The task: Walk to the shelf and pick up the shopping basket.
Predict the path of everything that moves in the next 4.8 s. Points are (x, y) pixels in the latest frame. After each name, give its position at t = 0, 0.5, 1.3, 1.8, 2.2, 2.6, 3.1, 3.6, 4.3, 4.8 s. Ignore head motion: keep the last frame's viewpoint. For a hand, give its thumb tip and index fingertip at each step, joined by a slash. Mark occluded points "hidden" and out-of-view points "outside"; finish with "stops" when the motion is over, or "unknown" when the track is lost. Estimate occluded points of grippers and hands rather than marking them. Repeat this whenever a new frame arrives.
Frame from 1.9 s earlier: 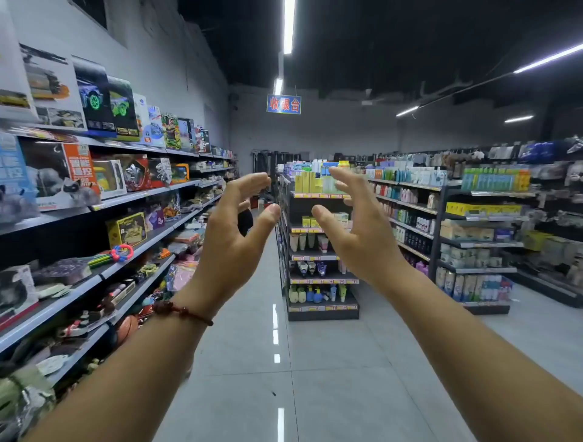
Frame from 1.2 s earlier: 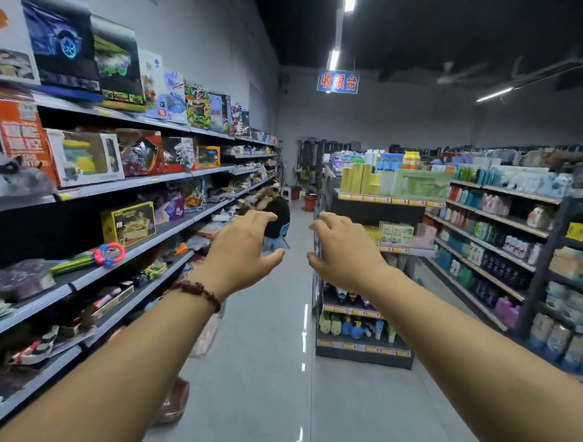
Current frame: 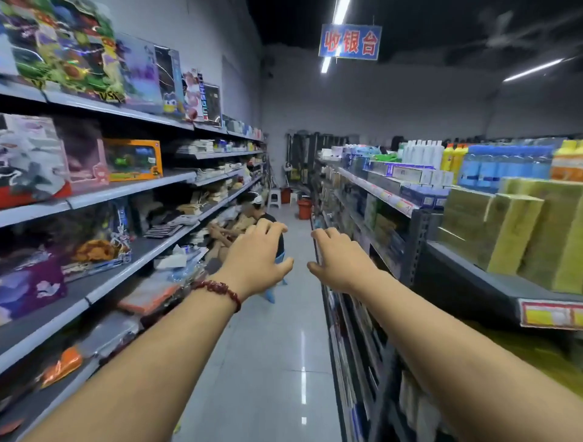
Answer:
left hand: (293, 258)/(285, 229) (285, 210)/(284, 200) (296, 188)/(294, 183) (301, 186)/(300, 182) (296, 183)/(295, 181) (290, 180)/(289, 179) (283, 181)/(281, 181) (263, 181)/(262, 182) (255, 189)/(253, 190) (263, 197)/(263, 199)
right hand: (308, 261)/(313, 234) (303, 208)/(308, 196) (303, 188)/(306, 182) (307, 187)/(309, 182) (303, 183)/(303, 181) (297, 181)/(297, 178) (286, 181)/(285, 179) (266, 181)/(264, 181) (254, 187)/(251, 188) (262, 193)/(260, 196)

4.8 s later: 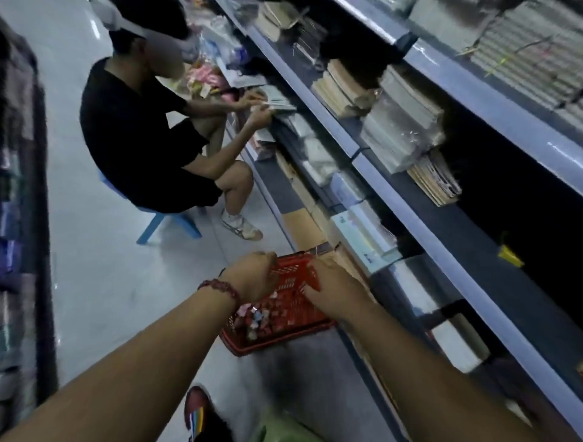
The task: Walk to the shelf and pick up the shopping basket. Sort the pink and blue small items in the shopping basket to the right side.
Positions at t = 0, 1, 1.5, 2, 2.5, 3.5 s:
pink small toy: hidden hidden hidden (255, 317) (254, 312) (253, 304)
left hand: (280, 275)/(272, 265) (266, 312)/(261, 303) (264, 343)/(261, 327) (257, 311)/(259, 300) (251, 311)/(247, 299) (256, 305)/(252, 304)
right hand: (302, 284)/(304, 272) (285, 303)/(285, 284) (296, 339)/(296, 315) (290, 321)/(286, 300) (274, 304)/(267, 287) (279, 305)/(275, 302)

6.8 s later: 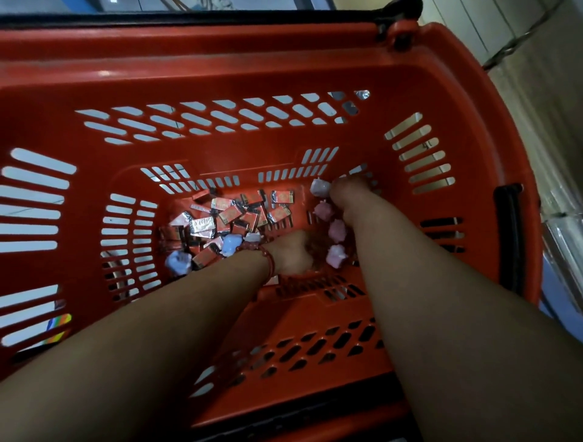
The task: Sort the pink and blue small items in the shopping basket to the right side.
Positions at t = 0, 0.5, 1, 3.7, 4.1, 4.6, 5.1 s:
blue small toy: (231, 244) (231, 244) (231, 244) (245, 233) (274, 233) (318, 251) (297, 277)
blue small toy: (179, 262) (179, 262) hidden hidden hidden (314, 215) (302, 227)
pale blue ridged toy: (253, 239) (253, 239) (240, 254) (290, 256) (318, 211) hidden hidden
grey-blue small toy: (193, 294) (193, 294) (193, 294) hidden hidden (311, 222) (323, 253)
left hand: (312, 263)/(321, 254) (222, 229)/(225, 225) (186, 303)/(192, 241) (263, 223)/(262, 223) (281, 220)/(287, 220) (325, 257)/(307, 229) (309, 251)/(299, 244)
right hand: (332, 188)/(337, 186) (269, 217)/(264, 213) (248, 280)/(214, 231) (268, 264)/(276, 263) (312, 223)/(310, 208) (314, 222)/(314, 204) (323, 200)/(322, 188)

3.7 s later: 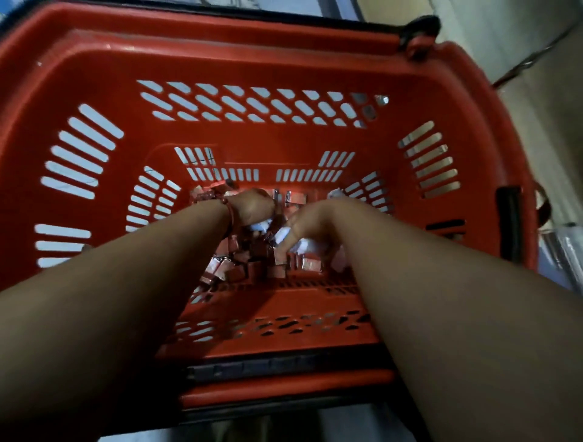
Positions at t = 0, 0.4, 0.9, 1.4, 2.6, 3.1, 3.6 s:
blue small toy: (261, 224) (291, 224) (325, 249) (310, 275) stops
blue small toy: hidden hidden (329, 210) (318, 220) (318, 220) (318, 220) (309, 229)
pale blue ridged toy: (305, 245) (333, 207) hidden hidden (328, 213) stops
grey-blue small toy: hidden hidden (321, 218) (337, 253) stops
left hand: (278, 216)/(276, 216) (297, 213)/(302, 213) (337, 252)/(320, 225) (321, 245)/(311, 238) unknown
right hand: (283, 253)/(290, 253) (326, 218)/(324, 204) (327, 218)/(328, 201) (338, 197)/(337, 186) (334, 212)/(323, 202) unknown

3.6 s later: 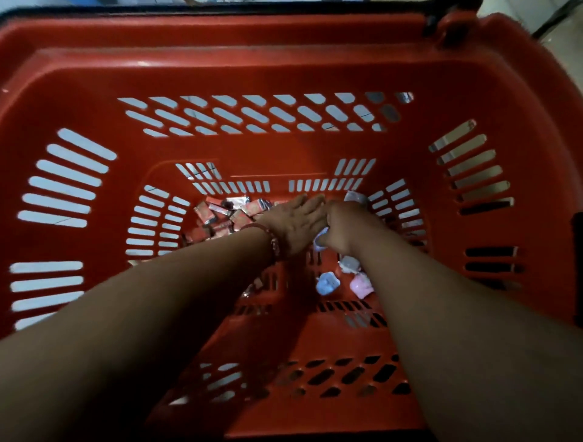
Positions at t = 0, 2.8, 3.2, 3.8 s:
blue small toy: (321, 240) (321, 241) (329, 259) (318, 241)
left hand: (313, 232)/(322, 215) (314, 272)/(347, 248) (334, 279)/(324, 265) (278, 263)/(281, 265)
right hand: (316, 233)/(323, 214) (374, 230)/(357, 227) (356, 202)/(360, 230) (347, 226)/(353, 182)

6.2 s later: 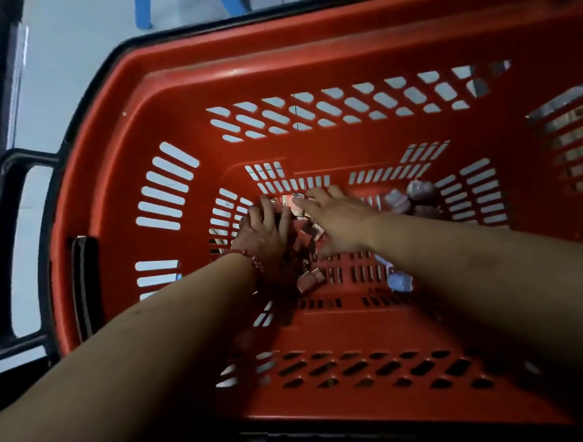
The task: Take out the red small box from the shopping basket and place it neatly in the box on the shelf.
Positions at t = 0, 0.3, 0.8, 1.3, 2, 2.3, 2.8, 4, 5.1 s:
bunch of small red boxes: (299, 228) (299, 228) (297, 235) (293, 229) (283, 231) (280, 234) (281, 229) (296, 215) (293, 226)
small red box: hidden hidden (320, 207) (320, 207) (320, 207) (320, 207) (320, 207) (330, 224) (353, 231)
left hand: (295, 248)/(278, 201) (298, 269)/(290, 214) (291, 263)/(286, 213) (284, 242)/(300, 239) (278, 219)/(295, 229) (299, 200)/(295, 226) (298, 217)/(290, 219) (310, 198)/(304, 205) (298, 201)/(291, 209)
right hand: (320, 256)/(293, 195) (329, 256)/(307, 196) (304, 268)/(300, 216) (300, 256)/(305, 224) (297, 234)/(293, 226) (281, 228)/(277, 225) (299, 252)/(293, 239) (338, 213)/(334, 215) (361, 235)/(362, 233)

